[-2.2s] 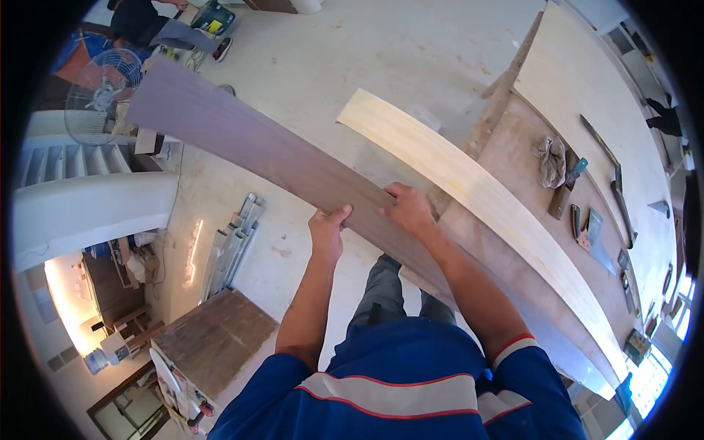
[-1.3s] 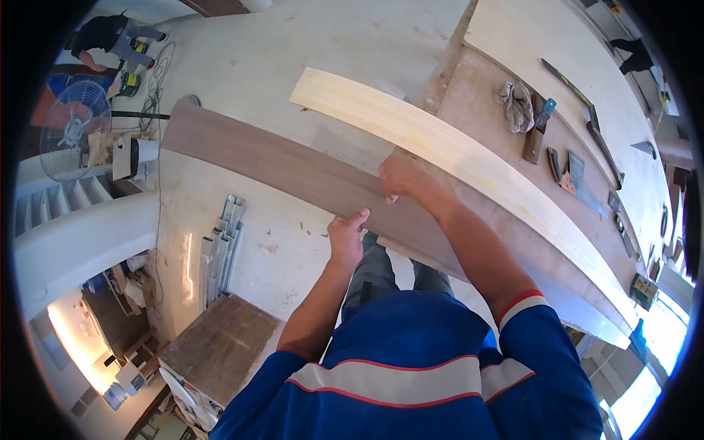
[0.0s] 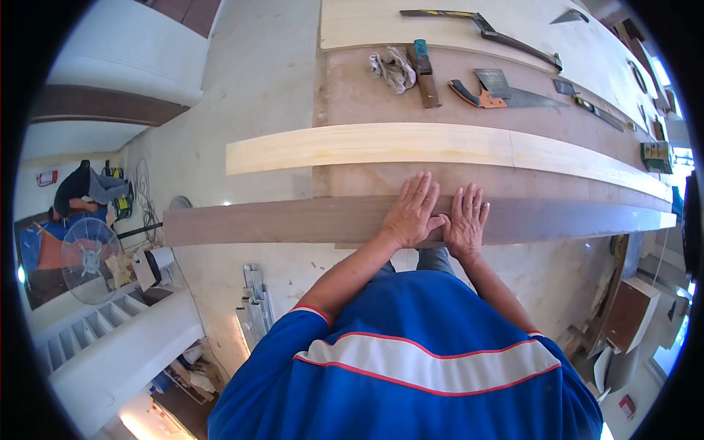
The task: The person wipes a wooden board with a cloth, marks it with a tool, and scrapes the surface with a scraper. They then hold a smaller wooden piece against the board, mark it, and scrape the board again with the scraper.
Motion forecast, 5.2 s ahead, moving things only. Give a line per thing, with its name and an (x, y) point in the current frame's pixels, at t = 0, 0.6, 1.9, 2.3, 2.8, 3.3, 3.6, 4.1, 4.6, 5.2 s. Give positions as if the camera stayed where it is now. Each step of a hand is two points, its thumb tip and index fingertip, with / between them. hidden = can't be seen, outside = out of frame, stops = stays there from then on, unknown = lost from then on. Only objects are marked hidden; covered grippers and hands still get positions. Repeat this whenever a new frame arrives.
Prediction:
long dark brown veneered board: (486, 221) (508, 214) (552, 214) (567, 215) (597, 221) (607, 217) (631, 221) (641, 226) (650, 229) (659, 229)
left hand: (441, 222)/(437, 186) (371, 196)/(352, 165) (541, 251)/(555, 224) unknown
right hand: (441, 215)/(461, 189) (526, 200)/(553, 202) (584, 200)/(598, 214) (615, 201)/(624, 215) (630, 204)/(637, 215) (639, 205)/(644, 216) unknown

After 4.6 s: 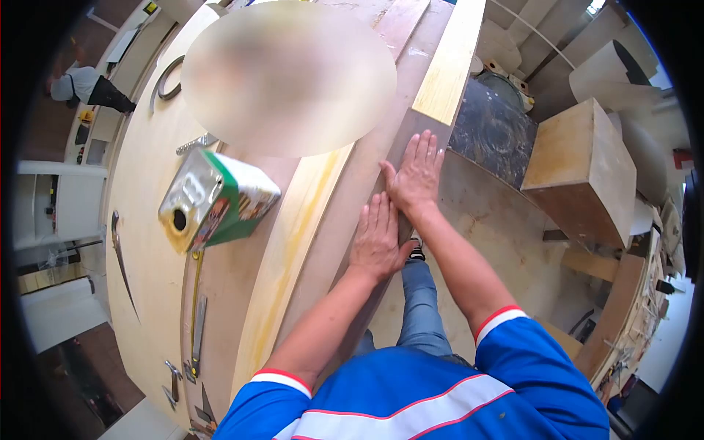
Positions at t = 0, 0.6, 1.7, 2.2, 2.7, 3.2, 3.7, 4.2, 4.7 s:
long dark brown veneered board: (368, 308) (393, 264) (317, 351) (287, 425) outside outside outside (282, 439) (282, 438)
left hand: (416, 243)/(391, 200) (411, 246)/(387, 203) (386, 283)/(351, 254) (280, 400)/(268, 413) (267, 420)/(273, 436) (266, 423)/(274, 437) outside stops
right hand: (384, 162)/(420, 135) (384, 173)/(408, 140) (384, 166)/(413, 136) (374, 171)/(412, 146) (332, 215)/(363, 184) (310, 272)/(332, 238) (288, 294)/(303, 263) (300, 302)/(316, 270) (306, 320)/(327, 296)

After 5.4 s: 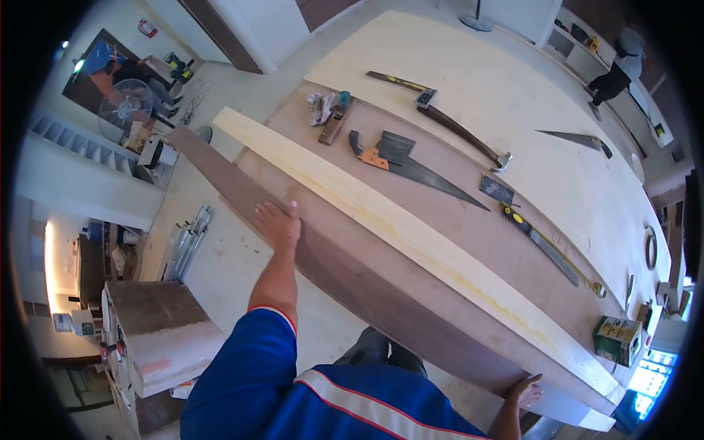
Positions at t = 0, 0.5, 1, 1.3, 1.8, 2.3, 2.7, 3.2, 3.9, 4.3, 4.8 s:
long dark brown veneered board: (380, 302) (360, 294) (325, 264) (304, 245) (340, 269) (306, 245) (303, 239) (343, 274) (349, 279) (337, 270) (344, 275)
crumpled grey cloth: (321, 108) (321, 108) (321, 108) (321, 108) (321, 108) (321, 108) (321, 108) (321, 108) (321, 108) (321, 108) (318, 124)
left hand: (293, 202)/(264, 202) (298, 213)/(267, 210) (239, 167)/(222, 166) (231, 159)/(216, 161) unknown
right hand: (540, 373)/(543, 389) (499, 350)/(508, 371) (488, 345)/(494, 371) (448, 311)/(459, 346) (453, 313)/(465, 347) (451, 311)/(460, 346) (448, 311)/(457, 345) (431, 303)/(445, 336) unknown

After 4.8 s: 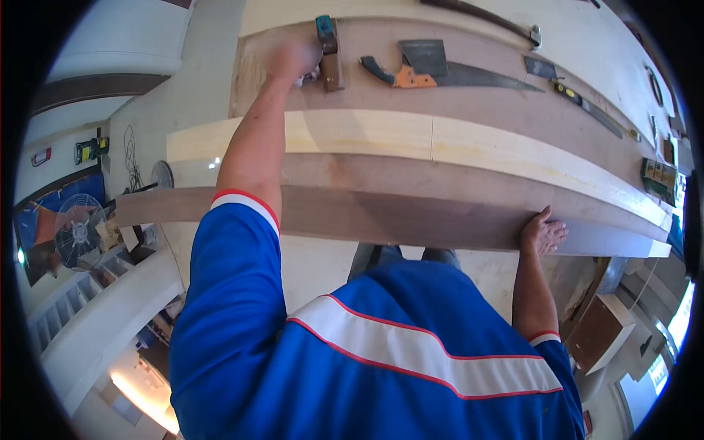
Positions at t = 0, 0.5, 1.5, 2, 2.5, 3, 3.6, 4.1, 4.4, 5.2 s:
crumpled grey cloth: (305, 73) (412, 235) (481, 244) (468, 235) (437, 237) (447, 240) (433, 231) (487, 246) (503, 245) (422, 238)
left hand: (300, 58)/(300, 50) (406, 233)/(408, 226) (505, 225)/(515, 218) (488, 213)/(502, 206) (445, 237)/(460, 223) (456, 239)/(473, 222) (438, 231)/(452, 208) (478, 251)/(492, 246) (496, 254)/(504, 249) (418, 238)/(422, 234)
right hand: (548, 206)/(564, 225) (549, 208)/(564, 226) (561, 217)/(575, 226) stops

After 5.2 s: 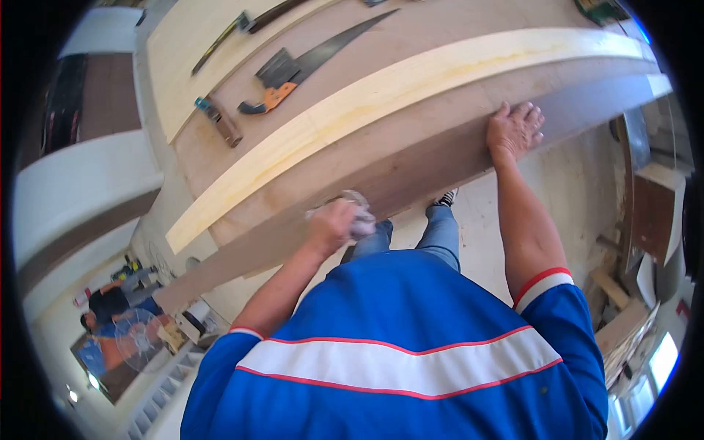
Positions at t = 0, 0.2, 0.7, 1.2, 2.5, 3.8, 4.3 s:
crumpled grey cloth: (352, 216) (269, 243) (373, 197) (261, 256) (366, 342) (389, 315) (334, 329)
left hand: (352, 218)/(352, 212) (260, 234)/(258, 235) (384, 191)/(373, 191) (249, 258)/(250, 261) (349, 342)/(354, 343) (382, 314)/(393, 316) (330, 333)/(339, 334)
right hand: (507, 104)/(533, 104) (506, 103)/(531, 104) (505, 102)/(532, 102) (443, 126)/(457, 103) (252, 277)/(231, 264) (234, 281)/(219, 267) (233, 270)/(213, 257)

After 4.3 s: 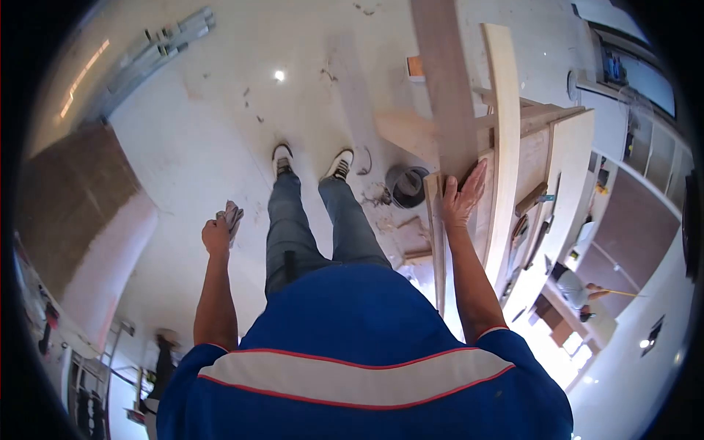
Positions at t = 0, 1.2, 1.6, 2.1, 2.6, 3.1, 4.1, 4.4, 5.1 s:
crumpled grey cloth: (230, 219) (464, 180) (462, 153) (439, 175) (451, 162) (530, 218) (504, 289) (509, 307) (491, 297)
yellow and black utility knife: (509, 291) (509, 291) (509, 291) (509, 291) (509, 291) (509, 291) (509, 291) (509, 291) (498, 281)
left hand: (221, 217)/(220, 226) (478, 203)/(482, 196) (471, 171)/(475, 164) (464, 194)/(469, 190) (464, 182)/(465, 176) (554, 237)/(551, 227) (497, 320)/(510, 293) (484, 280)/(488, 264) (459, 289)/(457, 278)
right hand: (451, 176)/(484, 162) (466, 197)/(486, 188) (472, 200)/(492, 194) (475, 202)/(492, 196) (475, 203)/(491, 197) (524, 237)/(529, 223) (514, 297)/(513, 287) (513, 308)/(511, 305) (499, 288)/(498, 284)

